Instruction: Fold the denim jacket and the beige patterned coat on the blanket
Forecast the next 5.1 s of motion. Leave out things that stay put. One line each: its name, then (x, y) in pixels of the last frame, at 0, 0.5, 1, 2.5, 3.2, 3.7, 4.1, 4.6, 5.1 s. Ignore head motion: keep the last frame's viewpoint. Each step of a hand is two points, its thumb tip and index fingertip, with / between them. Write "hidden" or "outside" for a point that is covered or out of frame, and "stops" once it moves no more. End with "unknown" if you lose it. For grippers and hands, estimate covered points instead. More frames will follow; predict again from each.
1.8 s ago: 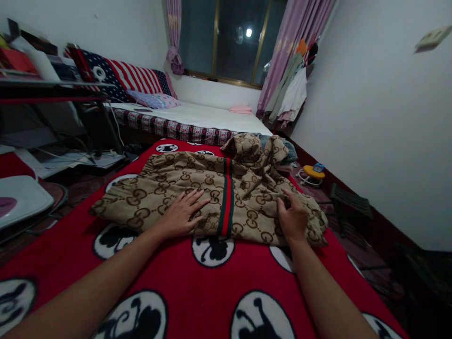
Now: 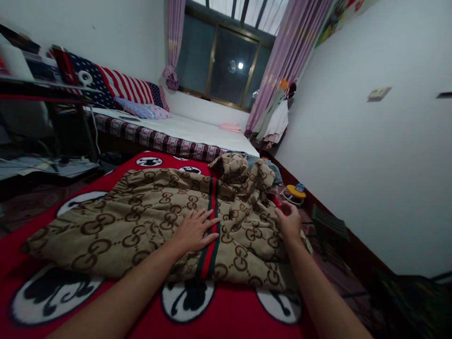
beige patterned coat: (210, 217) (211, 219) (203, 225) (205, 223) (204, 224) (208, 226) (209, 228) (208, 226) (208, 223)
left hand: (217, 235)/(220, 219) (215, 232)/(222, 218) (135, 186)/(117, 166) (206, 209)/(207, 212) (229, 207)/(224, 207) (123, 211)/(146, 208) (110, 215)/(129, 217) (119, 207)/(119, 201) (109, 205)/(110, 197)
right hand: (274, 206)/(279, 202) (275, 172)/(274, 174) (232, 176)/(232, 167) (215, 237)/(218, 241) (212, 250)/(213, 254) (204, 256)/(214, 259) (220, 257)/(217, 252) stops

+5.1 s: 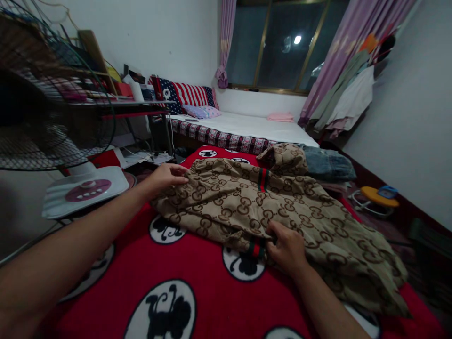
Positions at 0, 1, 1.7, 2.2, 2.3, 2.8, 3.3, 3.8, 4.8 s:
left hand: (189, 183)/(188, 178) (263, 222)/(268, 210) (262, 215)/(263, 200) (264, 228)/(262, 203) (265, 223)/(263, 202) (251, 209)/(258, 196) (242, 214)/(251, 214) (243, 211)/(249, 207) (250, 204)/(250, 189)
right hand: (272, 241)/(269, 237) (263, 246)/(261, 239) (357, 263)/(359, 265) (365, 276)/(345, 262) (292, 232)/(286, 213) (257, 237)/(256, 223) (261, 225)/(260, 225) (234, 251)/(231, 231) (252, 232)/(251, 213)

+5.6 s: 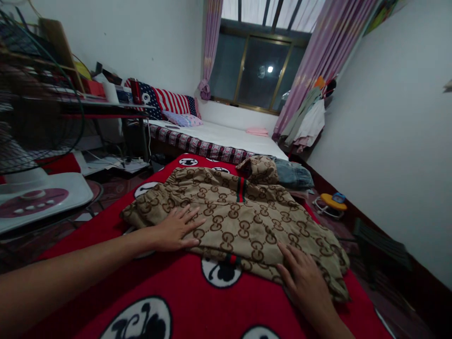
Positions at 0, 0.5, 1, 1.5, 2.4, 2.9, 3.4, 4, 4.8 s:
left hand: (196, 244)/(205, 222) (239, 214)/(239, 211) (247, 232)/(250, 213) (247, 232)/(249, 216) (240, 218)/(243, 218) (217, 204)/(218, 197) (189, 200)/(176, 200) (191, 206)/(180, 206) (198, 197)/(204, 196)
right hand: (280, 264)/(279, 245) (280, 252)/(284, 265) (280, 193)/(281, 197) (266, 165)/(271, 163) (306, 200)/(322, 197) (228, 214)/(228, 207) (236, 213)/(246, 215) (233, 211)/(236, 214) (233, 208)/(233, 208)

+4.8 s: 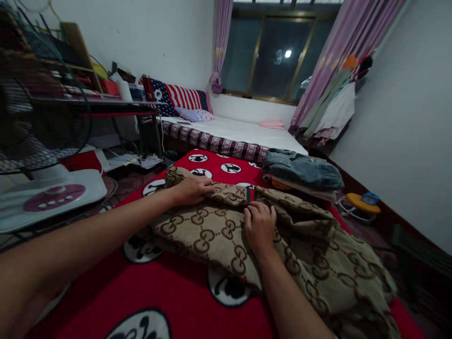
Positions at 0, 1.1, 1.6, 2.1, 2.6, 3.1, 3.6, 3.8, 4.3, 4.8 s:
left hand: (206, 196)/(212, 195) (242, 204)/(246, 197) (241, 211)/(247, 202) (241, 210)/(246, 203) (259, 211)/(258, 170) (250, 194)/(244, 193) (232, 163)/(227, 168) (217, 160)/(212, 162) (238, 186)/(239, 184) (260, 231)/(264, 194)
right hand: (245, 210)/(244, 210) (237, 217)/(237, 215) (302, 202)/(311, 197) (303, 212)/(307, 211) (287, 211)/(276, 208) (312, 195)/(303, 181) (293, 208)/(285, 195) (307, 199)/(304, 200) (315, 202)/(313, 201) (304, 212)/(304, 196)

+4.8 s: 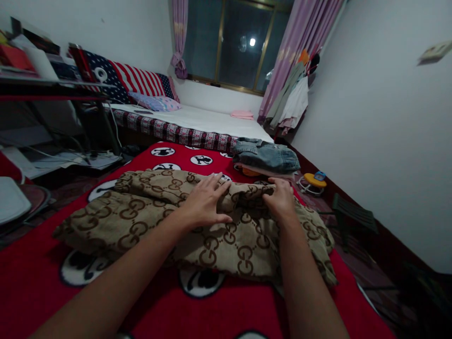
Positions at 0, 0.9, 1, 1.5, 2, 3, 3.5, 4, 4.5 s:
left hand: (231, 219)/(233, 182) (218, 204)/(230, 202) (219, 216)/(229, 216) (221, 215)/(226, 216) (167, 180)/(155, 169) (171, 169)/(166, 157) (223, 208)/(224, 196) (223, 207)/(224, 196) (223, 209)/(219, 194)
right hand: (269, 194)/(269, 179) (264, 205)/(265, 202) (273, 199)/(271, 196) (245, 207)/(240, 199) (216, 213)/(218, 206) (215, 199)/(218, 186) (280, 191)/(276, 182) (277, 187)/(274, 185) (281, 195)/(277, 193)

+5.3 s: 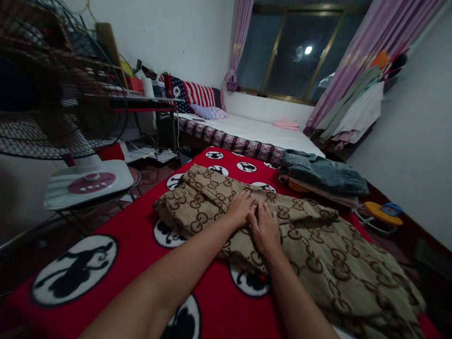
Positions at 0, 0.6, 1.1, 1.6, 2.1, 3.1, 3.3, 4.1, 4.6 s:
beige patterned coat: (258, 226) (258, 224) (259, 224) (259, 225) (305, 246) (344, 259) (335, 257) (328, 258) (328, 261)
left hand: (256, 206)/(255, 199) (204, 184)/(188, 167) (201, 186)/(187, 181) (199, 185)/(186, 179) (261, 195)/(258, 197) (325, 249)/(320, 216) (316, 268)/(315, 228) (314, 262)/(311, 229) (314, 262)/(311, 229)
right hand: (250, 213)/(257, 202) (248, 218)/(248, 214) (249, 218)/(248, 215) (248, 218)/(246, 213) (254, 202)/(250, 193) (403, 272)/(411, 274) (401, 268)/(413, 257) (326, 231)/(330, 223) (328, 232)/(330, 224)

